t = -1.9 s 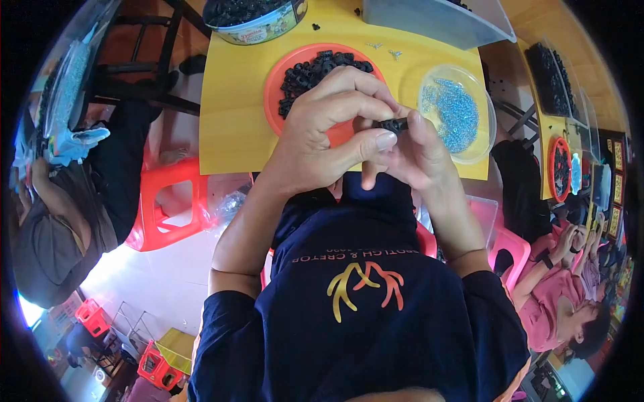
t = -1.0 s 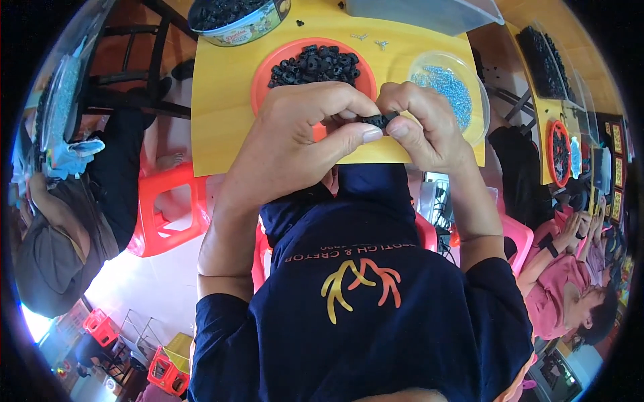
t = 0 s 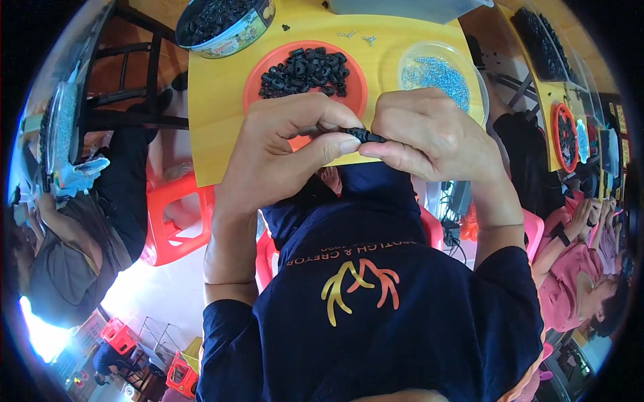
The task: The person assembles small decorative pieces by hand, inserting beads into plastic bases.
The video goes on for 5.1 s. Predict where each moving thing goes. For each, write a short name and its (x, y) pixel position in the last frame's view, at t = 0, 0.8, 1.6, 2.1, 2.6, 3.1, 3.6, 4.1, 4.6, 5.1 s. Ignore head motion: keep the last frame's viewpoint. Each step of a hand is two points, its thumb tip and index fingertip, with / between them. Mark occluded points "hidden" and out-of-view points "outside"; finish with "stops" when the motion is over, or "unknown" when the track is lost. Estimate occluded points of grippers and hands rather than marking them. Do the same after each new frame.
black plastic base with cap: (361, 136) (357, 108) (355, 108) (357, 100) (352, 105) (349, 108) (352, 107) (352, 108) (351, 117) (349, 111)
left hand: (351, 138)/(357, 132) (347, 117)/(352, 103) (349, 117)/(352, 101) (351, 107)/(353, 98) (350, 112)/(350, 106) (349, 112)/(348, 105) (349, 113)/(349, 103) (353, 115)/(352, 105) (349, 126)/(352, 118) (351, 115)/(350, 111)
right hand: (370, 156)/(394, 137) (369, 120)/(371, 114) (375, 114)/(371, 101) (374, 111)/(372, 94) (369, 114)/(370, 104) (368, 117)/(368, 107) (368, 119)/(364, 102) (371, 113)/(370, 108) (366, 122)/(368, 114) (362, 115)/(364, 110)

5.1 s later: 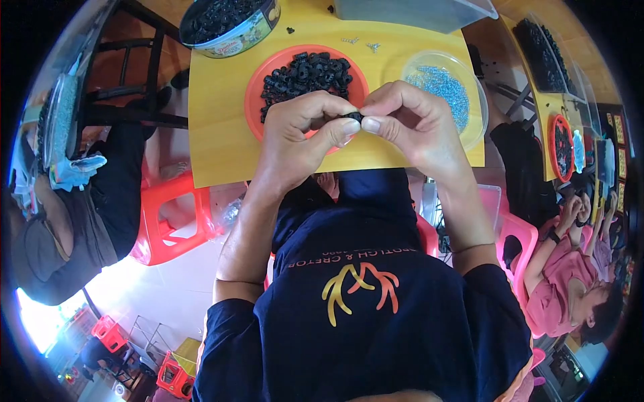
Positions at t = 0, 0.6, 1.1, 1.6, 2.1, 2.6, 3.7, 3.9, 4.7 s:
black plastic base with cap: (353, 118) (373, 124) (375, 133) hidden hidden hidden hidden hidden hidden
black plastic base: hidden hidden hidden hidden hidden (327, 106) (331, 120) (332, 121) (360, 120)
left hand: (354, 122)/(354, 118) (367, 132)/(371, 113) (371, 145)/(378, 129) (242, 26)/(242, 15) (306, 87)/(307, 84) (325, 110)/(325, 103) (327, 123)/(330, 118) (328, 124)/(331, 118) (353, 126)/(360, 113)
right hand: (366, 122)/(368, 117) (391, 122)/(364, 113) (390, 131)/(365, 117) (426, 91)/(394, 91) (470, 99)/(464, 118) (485, 102)/(474, 114) (427, 102)/(424, 94) (420, 105)/(416, 97) (406, 115)/(399, 101)

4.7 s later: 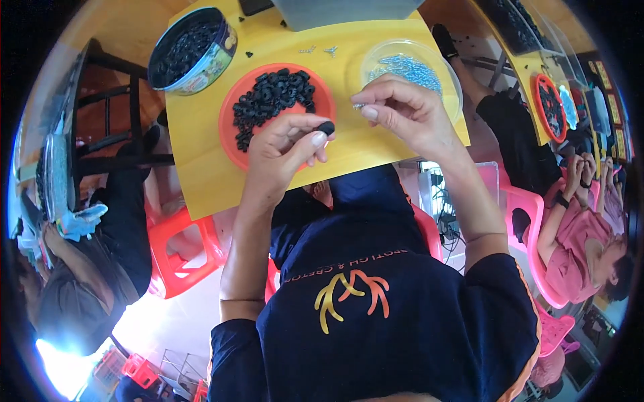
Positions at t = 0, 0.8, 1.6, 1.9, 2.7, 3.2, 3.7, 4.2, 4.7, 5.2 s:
black plastic base: (325, 129) (302, 133) (318, 168) (303, 189) (251, 159) (280, 127) (291, 128) (293, 125) (298, 125) (301, 130)
small silver metal insert: (358, 106) (334, 128) (323, 170) (320, 183) hidden hidden hidden hidden hidden hidden
small black plastic cap: hidden hidden hidden hidden hidden (307, 112) (315, 116) (316, 118) (321, 116) (352, 93)
left hand: (320, 136)/(323, 122) (311, 136)/(304, 124) (318, 174)/(317, 163) (309, 197)/(304, 182) (253, 165)/(253, 157) (283, 136)/(281, 126) (291, 138)/(292, 126) (291, 133)/(294, 123) (293, 134)/(293, 122) (300, 135)/(300, 128)
right hand: (368, 113)/(358, 101) (334, 137)/(323, 127) (327, 173)/(332, 160) (300, 173)/(304, 161) (280, 127)/(283, 120) (298, 120)/(287, 109) (307, 127)/(299, 113) (308, 128)/(302, 120) (317, 123)/(316, 114) (313, 136)/(315, 126)

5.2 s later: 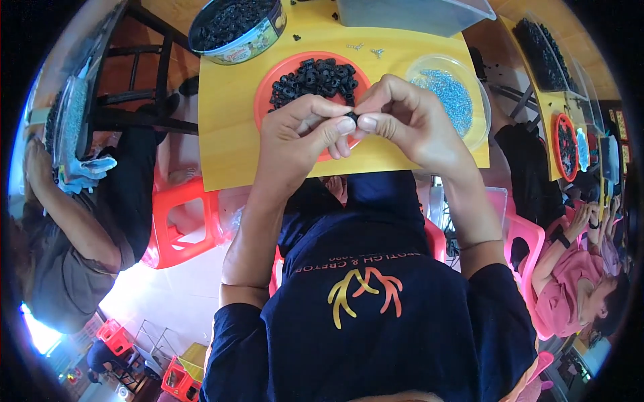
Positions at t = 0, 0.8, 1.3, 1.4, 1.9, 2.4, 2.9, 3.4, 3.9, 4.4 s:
black plastic base: (350, 118) (357, 103) (312, 79) (302, 81) (288, 93) (301, 102) (290, 107) (333, 105) (347, 106) (343, 107)
small silver metal insert: hidden hidden (336, 129) (336, 129) (336, 129) (336, 129) (337, 115) (338, 95) hidden hidden
small black plastic cap: (392, 96) (442, 75) (442, 75) (442, 75) (442, 75) (442, 75) (442, 75) (442, 75) (442, 75) (430, 79)
left hand: (348, 122)/(350, 116) (352, 108)/(352, 97) (306, 86)/(305, 77) (299, 88)/(296, 79) (284, 100)/(281, 91) (297, 110)/(296, 101) (285, 113)/(283, 103) (331, 112)/(331, 101) (345, 113)/(344, 102) (338, 113)/(338, 103)
right hand: (360, 126)/(363, 117) (384, 103)/(371, 106) (442, 66)/(441, 63) (459, 69)/(460, 68) (446, 75)/(449, 73) (379, 105)/(379, 97) (334, 125)/(335, 123) (346, 95)/(339, 90) (359, 99)/(360, 93) (441, 64)/(443, 59)

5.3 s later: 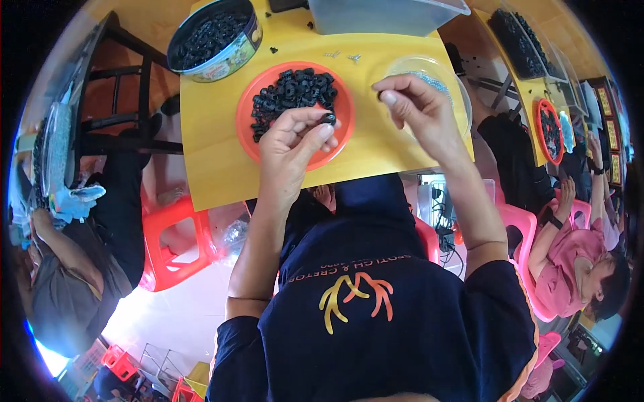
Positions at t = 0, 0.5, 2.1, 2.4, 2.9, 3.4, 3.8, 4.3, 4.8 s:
black plastic base: (327, 120) (333, 121) (342, 135) (341, 147) (357, 151) (358, 143) (348, 133) (320, 113) (318, 115)
small black plastic cap: (379, 94) (343, 118) hidden (347, 148) (366, 151) (369, 145) (352, 132) (335, 118) (341, 109)
left hand: (325, 126)/(325, 114) (330, 131)/(327, 117) (339, 140)/(338, 129) (336, 158)/(336, 142) (353, 158)/(355, 143) (356, 151)/(357, 135) (349, 141)/(349, 124) (321, 120)/(313, 109) (321, 124)/(313, 113)
right hand: (385, 96)/(376, 90) (353, 119)/(346, 110) (354, 138)/(358, 132) (357, 147)/(350, 136) (375, 145)/(350, 146) (377, 136)/(344, 126) (368, 148)/(352, 139) (342, 126)/(340, 115) (345, 115)/(343, 103)

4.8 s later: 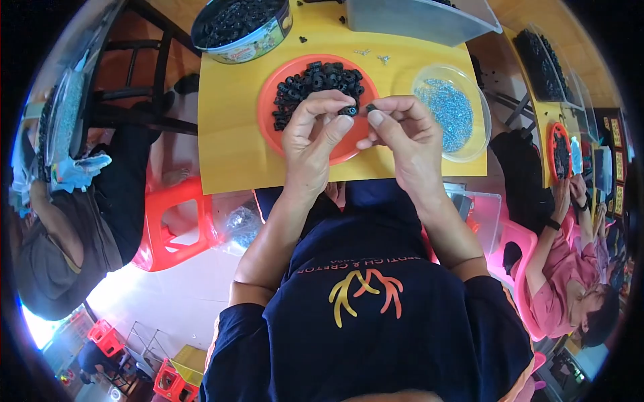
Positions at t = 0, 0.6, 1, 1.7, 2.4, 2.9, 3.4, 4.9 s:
black plastic base: (347, 111) (357, 113) (362, 114) (367, 112) (368, 129) (368, 126) (367, 129) (373, 132)
small black plastic cap: (370, 108) (370, 114) (372, 113) (377, 111) (376, 120) (375, 125) hidden (383, 133)
left hand: (349, 120)/(342, 108) (355, 122)/(352, 110) (359, 121)/(358, 110) (364, 117)/(361, 106) (368, 133)/(365, 126) (366, 133)/(363, 122) (366, 136)/(364, 127) (369, 138)/(369, 122)
right hand: (374, 114)/(373, 102) (374, 123)/(374, 108) (377, 121)/(375, 108) (383, 121)/(381, 109) (383, 137)/(387, 134) (384, 133)/(383, 123) (381, 139)/(381, 130) (390, 128)/(372, 124)

